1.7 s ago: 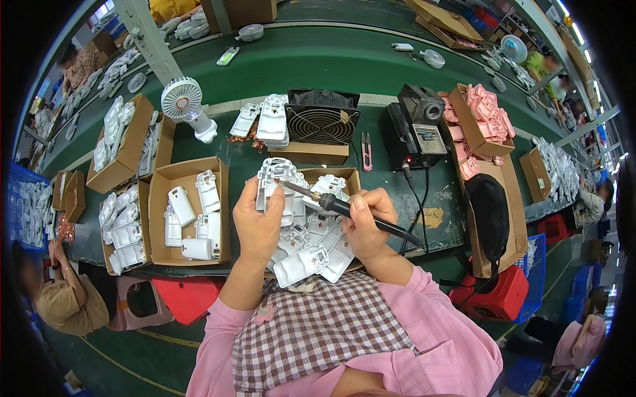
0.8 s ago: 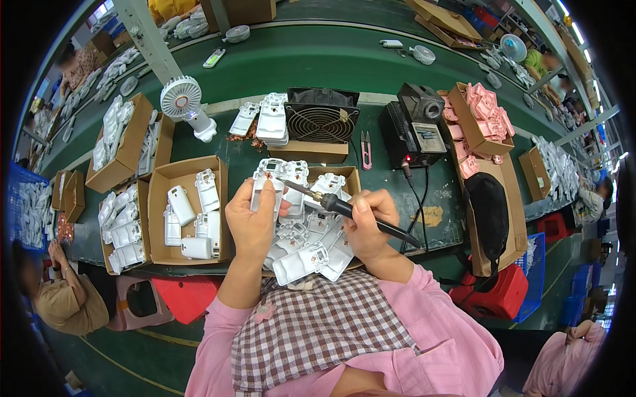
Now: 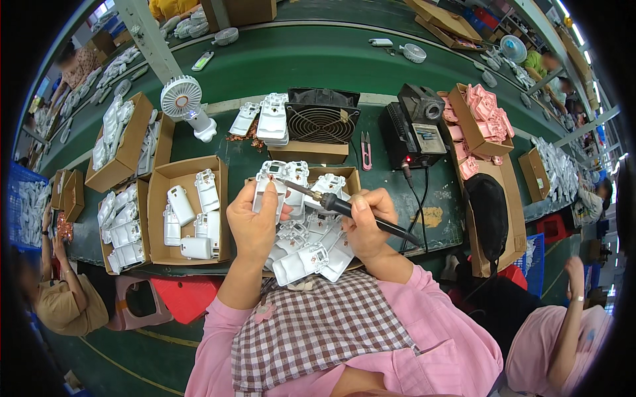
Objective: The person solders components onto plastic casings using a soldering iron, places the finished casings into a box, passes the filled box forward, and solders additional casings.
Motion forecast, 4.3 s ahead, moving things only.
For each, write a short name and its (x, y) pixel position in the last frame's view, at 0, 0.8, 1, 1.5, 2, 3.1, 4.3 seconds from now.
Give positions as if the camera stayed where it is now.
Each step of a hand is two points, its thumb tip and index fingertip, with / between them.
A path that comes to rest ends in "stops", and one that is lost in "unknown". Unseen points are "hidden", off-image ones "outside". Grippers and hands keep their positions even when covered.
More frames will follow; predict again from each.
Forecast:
white plastic casing: (268, 193) (272, 194) (270, 195) (281, 209) stops
left hand: (271, 183)/(280, 185) (277, 188)/(285, 186) (275, 188)/(282, 188) (209, 246)/(193, 227) (192, 250)/(186, 240) (212, 241)/(200, 225) (203, 196)/(201, 173)
right hand: (355, 201)/(357, 208) (357, 200)/(358, 207) (357, 200)/(361, 208) (364, 198)/(364, 206) (361, 199)/(365, 207) (359, 194)/(362, 201) (365, 189)/(366, 198)

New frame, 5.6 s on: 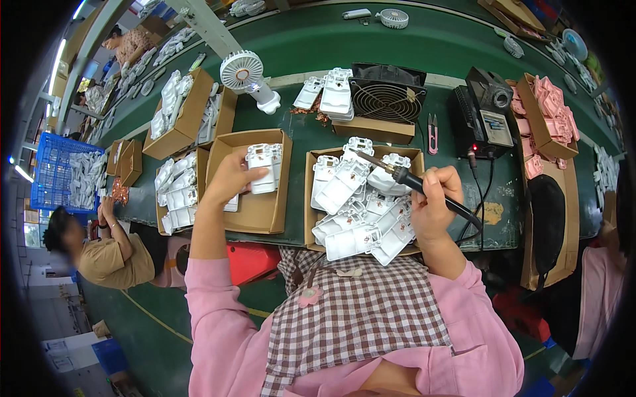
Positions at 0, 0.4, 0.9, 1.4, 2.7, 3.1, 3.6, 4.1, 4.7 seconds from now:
black soldering iron: (413, 183) (414, 181) (413, 181) (415, 181) (415, 180) (494, 169) (519, 119) (510, 110) (510, 110)
stack of white plastic casings: (262, 168) (270, 166) (270, 166) (270, 166) (251, 162) (278, 167) (248, 180) (231, 192) (235, 194)
left hand: (266, 170)/(262, 159) (246, 176)/(229, 169) (228, 175)/(216, 158) (242, 191)/(230, 186) (253, 172)/(265, 151) (290, 190)/(291, 151) (256, 200)/(251, 165) (239, 207)/(231, 177) (238, 211)/(232, 182)
right hand: (429, 175)/(431, 183) (430, 173)/(432, 183) (430, 174)/(433, 183) (430, 174)/(434, 183) (431, 173)/(429, 181) (508, 172)/(502, 182) (516, 108)/(518, 118) (432, 185)/(438, 179) (430, 217)/(427, 224)

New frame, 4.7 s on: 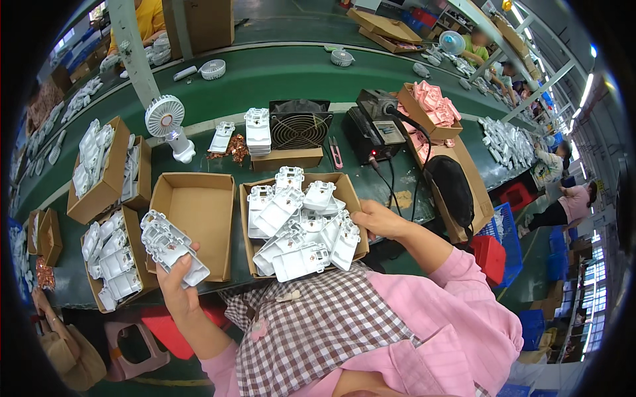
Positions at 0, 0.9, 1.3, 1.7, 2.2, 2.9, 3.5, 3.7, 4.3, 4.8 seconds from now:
black soldering iron: (399, 115) (399, 115) (399, 115) (399, 115) (399, 115) (399, 115) (404, 117) (404, 119) (422, 131) (356, 187)
cardboard box of white casings: (303, 226) (288, 39) (260, 67) (250, 70) (234, 76) stops
shallow cardboard box: (193, 225) (193, 225) (193, 225) (193, 225) (232, 245) (297, 239) stops
cardboard box of white casings: (115, 260) (115, 260) (115, 260) (115, 260) (115, 260) (115, 260) (115, 260) (121, 259) (174, 234) (184, 221)
stack of white plastic casings: (172, 247) (207, 264) (214, 284) (208, 304) (227, 303) (246, 214) (72, 287) (81, 287) (137, 288) (165, 235)
left hand: (185, 259)/(169, 234) (218, 285)/(184, 252) (225, 303)/(194, 264) (212, 326)/(196, 280) (216, 331)/(224, 275) (272, 233)/(249, 204) (77, 283)/(74, 277) (89, 284)/(83, 279) (147, 281)/(130, 273) (204, 249)/(173, 220)
right hand: (355, 217)/(354, 225) (342, 54)/(340, 59) (292, 70)/(284, 73) (283, 62)/(284, 69) (252, 202)/(236, 178) (348, 246)/(343, 232) (397, 128)/(397, 125) (396, 112)/(397, 110) (418, 118)/(416, 122) (348, 186)/(353, 183)

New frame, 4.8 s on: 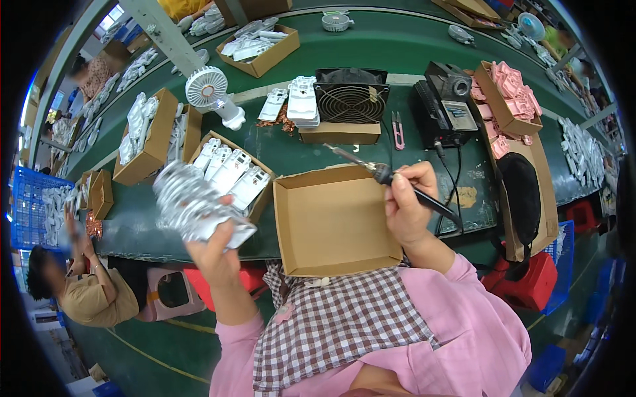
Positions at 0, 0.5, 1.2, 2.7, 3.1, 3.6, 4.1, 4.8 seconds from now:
black soldering iron: (399, 184) (380, 193) (367, 189) (363, 188) (380, 189) (371, 196) (362, 194) (363, 189)
stack of white plastic casings: (199, 205) (293, 168) stops
white plastic casing: hidden (308, 187) (310, 185) (312, 185) (312, 185) (333, 240) stops
left hand: (227, 226)/(203, 193) (312, 183)/(286, 157) (313, 181)/(286, 157) (317, 182)/(288, 156) (317, 183)/(288, 156) (297, 183)/(281, 161) (300, 183)/(280, 159) (305, 185)/(286, 160)
right hand: (396, 177)/(403, 174) (377, 191)/(389, 192) (365, 183)/(375, 188) (364, 181)/(372, 186) (386, 184)/(393, 186) (373, 190)/(381, 194) (364, 185)/(371, 193) (367, 181)/(374, 187)

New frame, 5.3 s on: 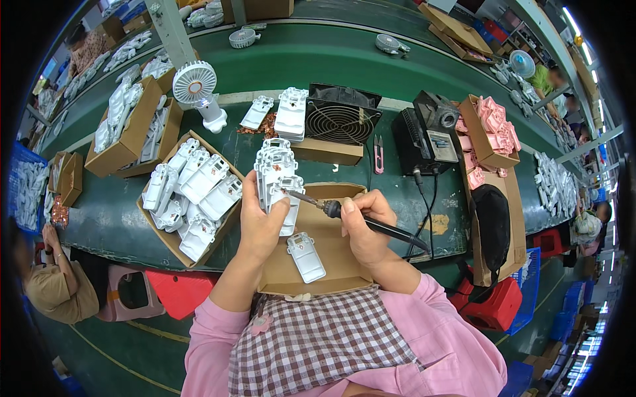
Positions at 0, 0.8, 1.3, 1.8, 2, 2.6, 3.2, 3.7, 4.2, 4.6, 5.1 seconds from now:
black soldering iron: (348, 214) (372, 217) (373, 222) (369, 224) (367, 226) (350, 223) (353, 221) (353, 218) (363, 218) (368, 220) (361, 220)
white plastic casing: (287, 205) (276, 249) stops
white plastic casing: hidden (291, 202) (289, 209) (291, 210) (290, 208) (286, 205) (287, 206) (289, 206) (288, 206) (285, 215) (320, 222)
left hand: (284, 199)/(267, 172) (287, 195)/(299, 185) (290, 202)/(282, 172) (289, 198)/(275, 169) (288, 198)/(271, 167) (282, 193)/(262, 167) (283, 194)/(264, 168) (285, 197)/(266, 170) (285, 196)/(267, 170) (277, 189)/(280, 172) (282, 193)/(272, 175)
right hand: (346, 203)/(352, 210) (380, 212)/(380, 214) (380, 220)/(382, 217) (375, 221)/(378, 218) (367, 223)/(375, 220) (346, 216)/(354, 220) (349, 212)/(356, 217) (352, 206)/(357, 214) (360, 208)/(366, 214) (372, 212)/(377, 213) (368, 211)/(372, 218)

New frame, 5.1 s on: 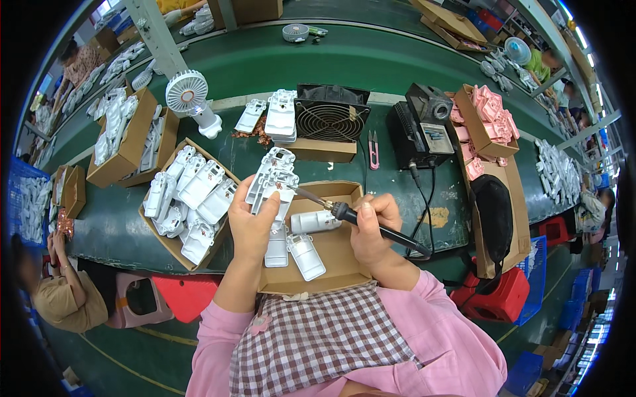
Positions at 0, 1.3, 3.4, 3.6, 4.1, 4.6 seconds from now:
white plastic casing: (281, 196) (284, 198) (314, 230) stops
left hand: (277, 194)/(266, 176) (280, 197)/(271, 181) (278, 195)/(275, 184) (277, 195)/(275, 184) (282, 199)/(280, 187) (283, 199)/(280, 187)
right hand: (361, 207)/(366, 214) (357, 198)/(363, 209) (346, 199)/(351, 210) (345, 199)/(349, 209) (352, 196)/(355, 208) (366, 195)/(368, 207)

